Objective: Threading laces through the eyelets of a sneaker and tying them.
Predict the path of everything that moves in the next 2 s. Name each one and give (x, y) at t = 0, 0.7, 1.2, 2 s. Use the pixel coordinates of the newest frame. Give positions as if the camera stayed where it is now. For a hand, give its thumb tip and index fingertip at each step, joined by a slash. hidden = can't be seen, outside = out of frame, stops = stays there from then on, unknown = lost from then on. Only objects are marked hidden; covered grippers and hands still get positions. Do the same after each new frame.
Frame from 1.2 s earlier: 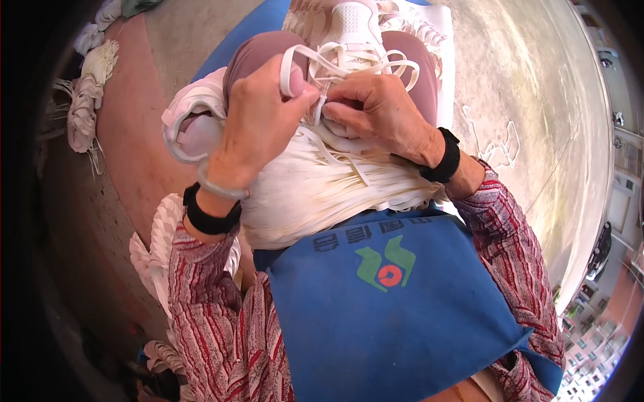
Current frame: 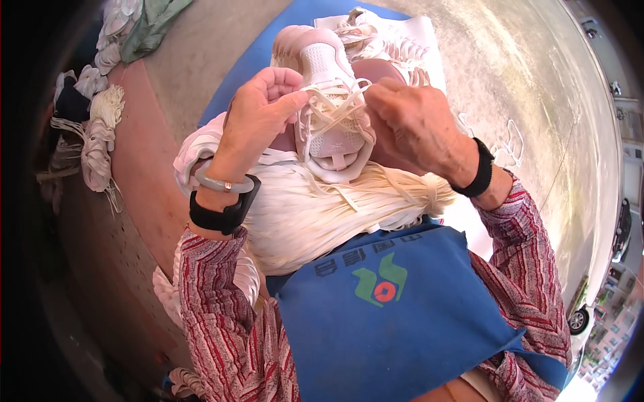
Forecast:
white and pale pink sneaker: (328, 103) (314, 95) stops
left hand: (306, 92)/(302, 88) (262, 119)/(259, 119) (284, 127)/(279, 127) (265, 150)/(263, 148)
right hand: (371, 114)/(380, 113) (366, 57)/(363, 48) (524, 117)/(480, 90) unknown

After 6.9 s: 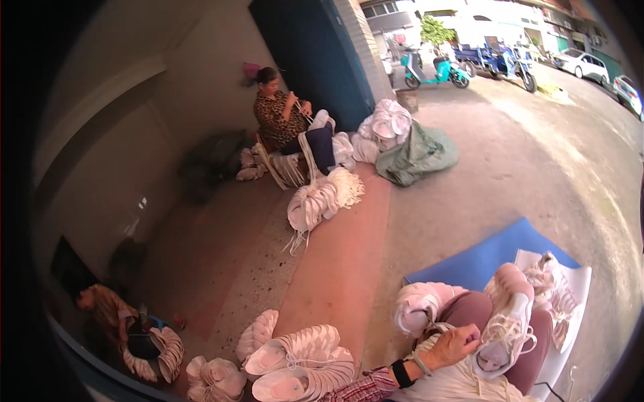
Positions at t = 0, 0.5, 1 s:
left hand: (477, 341)/(474, 338) (476, 339)/(473, 335) (481, 353)/(479, 350)

